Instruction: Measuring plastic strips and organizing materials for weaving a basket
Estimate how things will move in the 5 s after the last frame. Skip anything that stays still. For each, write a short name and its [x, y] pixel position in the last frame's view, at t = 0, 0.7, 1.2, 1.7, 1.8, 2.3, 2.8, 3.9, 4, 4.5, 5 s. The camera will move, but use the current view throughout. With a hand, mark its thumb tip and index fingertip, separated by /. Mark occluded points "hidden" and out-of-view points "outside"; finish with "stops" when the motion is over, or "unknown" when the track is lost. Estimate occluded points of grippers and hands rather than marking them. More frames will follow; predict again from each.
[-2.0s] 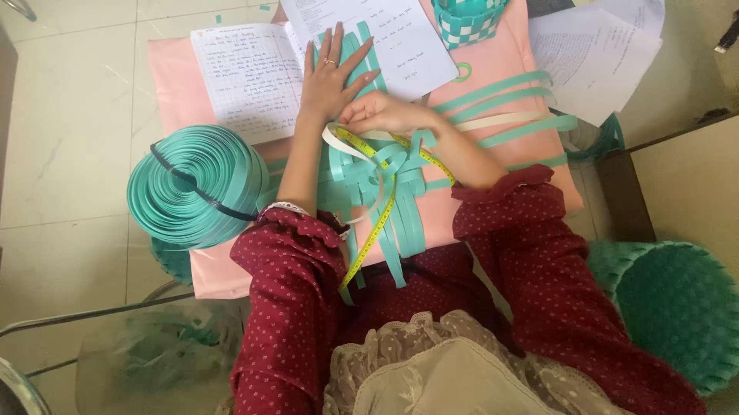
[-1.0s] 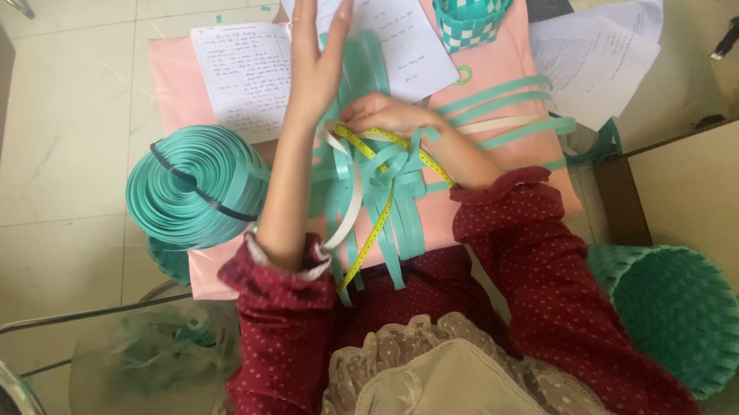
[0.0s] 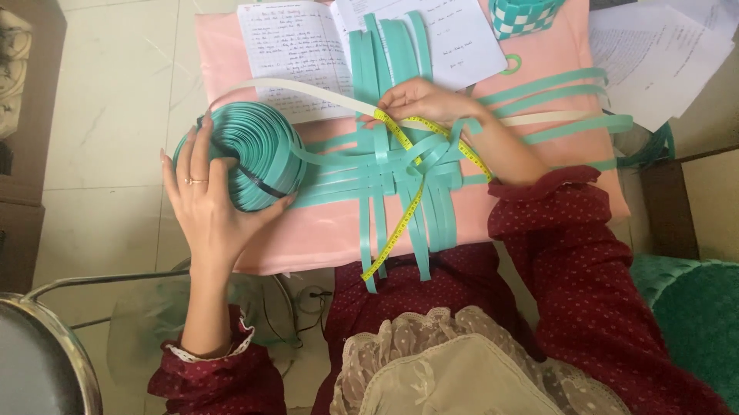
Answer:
coil of teal plastic strapping: [246, 156] [154, 178] [354, 22] [388, 20] [387, 21] [394, 20] stops
yellow measuring tape: [418, 167] [420, 166] [420, 166] [421, 168] [420, 168] [420, 168] [421, 175] [452, 217] [450, 228] [387, 262] [415, 314]
white plastic strip: [365, 108] [367, 110] [368, 112] [368, 114] [367, 114] [368, 114] [376, 101] [423, 275] [429, 273] [431, 295] [422, 297]
left hand: [293, 188]/[235, 172] [238, 215]/[143, 219] [386, 75]/[326, 24] [401, 79]/[373, 21] [400, 76]/[369, 21] [406, 76]/[383, 14] [429, 106]/outside [430, 284]/[436, 248] [426, 280]/[435, 271] [353, 291]/[369, 291] [335, 328]/[344, 308]
right hand: [386, 115]/[374, 119] [388, 117]/[376, 116] [390, 118]/[376, 116] [390, 120]/[377, 116] [390, 120]/[377, 116] [391, 120]/[377, 116] [400, 115]/[389, 107] [457, 270]/[449, 267] [467, 271]/[462, 267] [518, 290]/[510, 281] [540, 268]/[529, 263]

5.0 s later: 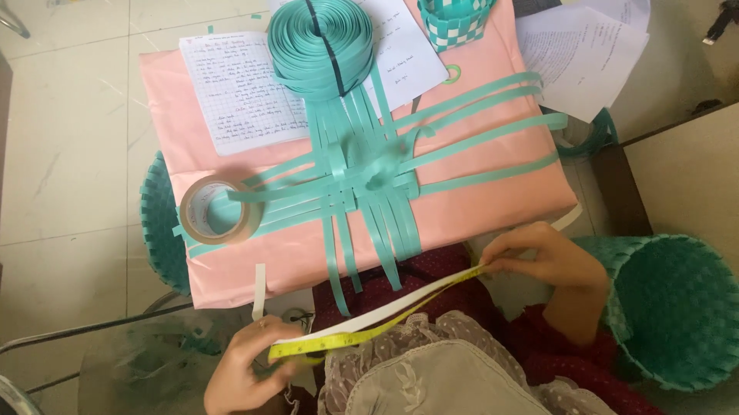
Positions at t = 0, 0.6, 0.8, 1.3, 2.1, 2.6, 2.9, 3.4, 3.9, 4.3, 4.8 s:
yellow measuring tape: [375, 331] [396, 305] [411, 308] [411, 300] [418, 309] [403, 300] [400, 292] [400, 292] [392, 288] [388, 286] [385, 278]
white plastic strip: [381, 312] [400, 289] [420, 299] [402, 303] [430, 299] [353, 288] [354, 281] [356, 283] [354, 279] [359, 281] [361, 278]
left hand: [297, 357]/[305, 334] [351, 312]/[352, 311] [390, 309]/[394, 309] [395, 298]/[393, 302] [370, 311]/[377, 309] [363, 291]/[371, 287] [358, 285]/[361, 278] [360, 288]/[355, 283] [353, 285]/[348, 276] [355, 282]/[348, 274] [356, 273]/[348, 265]
right hand: [490, 269]/[480, 265] [486, 294]/[470, 235] [396, 320]/[386, 309] [413, 304]/[403, 305] [457, 320]/[430, 286] [405, 311]/[393, 305] [404, 304]/[393, 301] [402, 300]/[392, 297] [397, 295]/[387, 295] [396, 293]/[383, 292] [397, 281]/[387, 285]

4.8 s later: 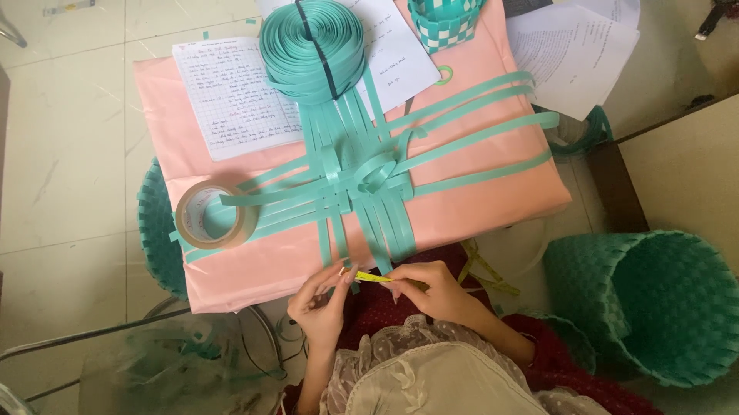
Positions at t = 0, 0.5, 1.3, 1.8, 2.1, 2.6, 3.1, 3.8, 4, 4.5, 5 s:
yellow measuring tape: [380, 279] [388, 280] [386, 270] [384, 273] [382, 275] [379, 276] [379, 276] [499, 276] [387, 295] [384, 320] [395, 309]
white plastic strip: [356, 279] [354, 274] [351, 267] [394, 267] [420, 267] [464, 267] [464, 269] [469, 268] [471, 270] [462, 272] [396, 314]
left hand: [350, 274]/[343, 267] [366, 295]/[361, 291] [350, 261]/[342, 253] [345, 262]/[337, 254] [345, 264]/[336, 255] [342, 269]/[334, 262] [340, 270]/[335, 266] [400, 293]/[400, 278] [394, 299]/[386, 292] [403, 328]/[405, 332] [374, 321]/[375, 327]
right hand: [392, 282]/[382, 286] [391, 281]/[384, 277] [394, 275]/[383, 267] [391, 277]/[383, 266] [392, 276]/[382, 271] [394, 275]/[384, 273] [393, 279]/[384, 273] [401, 293]/[396, 296] [403, 295]/[391, 290] [404, 315]/[403, 320] [419, 302]/[404, 297]

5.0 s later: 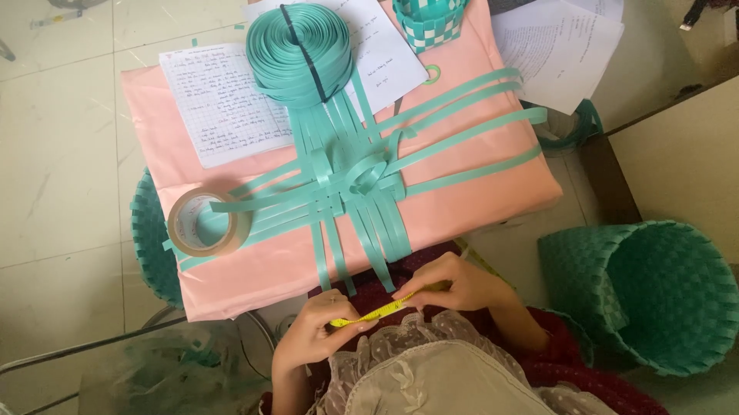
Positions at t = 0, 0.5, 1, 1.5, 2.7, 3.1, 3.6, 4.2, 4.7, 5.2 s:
yellow measuring tape: [386, 310] [387, 310] [381, 293] [381, 322] [383, 280] [386, 292] [381, 312] [376, 303] [378, 289] [370, 281]
white plastic strip: [387, 315] [390, 313] [391, 287] [385, 327] [386, 284] [391, 296] [349, 325] [383, 298] [377, 297] [359, 291]
left hand: [365, 322]/[367, 329] [364, 323]/[370, 329] [369, 305]/[366, 312] [368, 337]/[360, 339] [373, 288]/[362, 299] [372, 305]/[370, 306] [379, 339]/[371, 303] [374, 314]/[375, 301] [355, 303]/[358, 297] [325, 298]/[322, 305]
right hand: [409, 302]/[394, 298] [408, 307]/[394, 300] [410, 285]/[397, 285] [407, 316]/[393, 311] [421, 271]/[411, 272] [421, 280]/[411, 278] [399, 294]/[389, 300] [398, 292]/[387, 292] [398, 293]/[391, 283] [403, 274]/[399, 271]

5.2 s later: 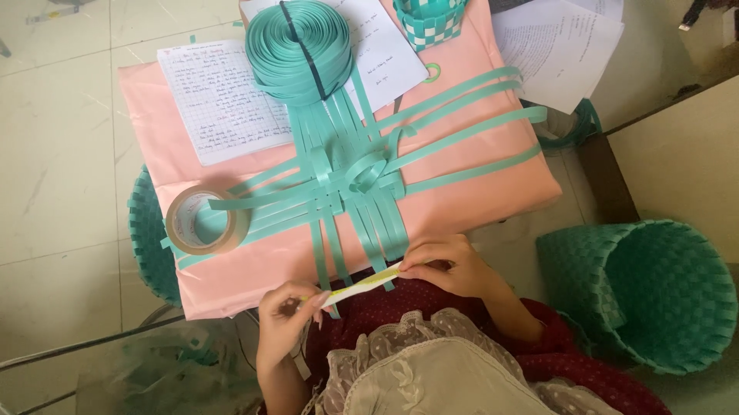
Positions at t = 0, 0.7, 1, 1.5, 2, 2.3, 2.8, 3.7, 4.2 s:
yellow measuring tape: [369, 280] [362, 277] [362, 285] [351, 279] [367, 284] [363, 283] [359, 274] stops
white plastic strip: [358, 289] [358, 272] [362, 276] [369, 273] [369, 279] [376, 283] [452, 264] stops
left hand: [325, 297]/[321, 303] [293, 301]/[288, 297] [294, 286]/[289, 288] [292, 278]/[277, 266] [296, 279]/[287, 274] [322, 275]/[315, 268] [318, 265]/[311, 264] stops
right hand: [402, 272]/[398, 270] [392, 275]/[390, 275] [393, 281]/[389, 278] [390, 277]/[394, 280] [392, 293]/[378, 266] [382, 291]/[367, 282] [381, 280]/[368, 268] [382, 277]/[371, 269] [385, 276]/[374, 271]

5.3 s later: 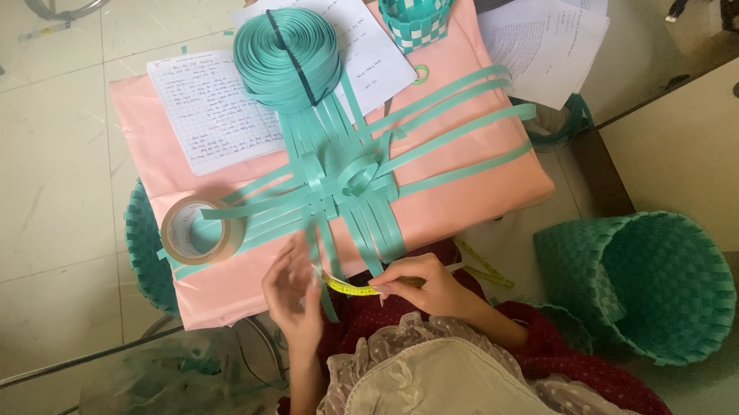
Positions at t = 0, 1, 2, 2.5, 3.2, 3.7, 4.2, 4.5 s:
yellow measuring tape: [363, 290] [372, 308] [370, 293] [370, 296] [371, 303] [375, 325] [379, 322] [380, 319]
white plastic strip: [346, 284] [370, 304] [370, 297] [370, 299] [371, 310] [373, 329] [373, 328] [379, 323]
left hand: [313, 277]/[288, 257] [356, 312]/[349, 316] [329, 301]/[324, 313] [312, 305]/[310, 317] [323, 313]/[328, 309] [372, 327]/[373, 338] [360, 330]/[372, 341] [343, 339]/[356, 345]
right hand: [379, 289]/[369, 285] [391, 303]/[378, 297] [409, 274]/[398, 275] [420, 285]/[408, 275] [419, 284]/[410, 283] [378, 319]/[371, 321] [389, 314]/[376, 311] [409, 301]/[396, 300]

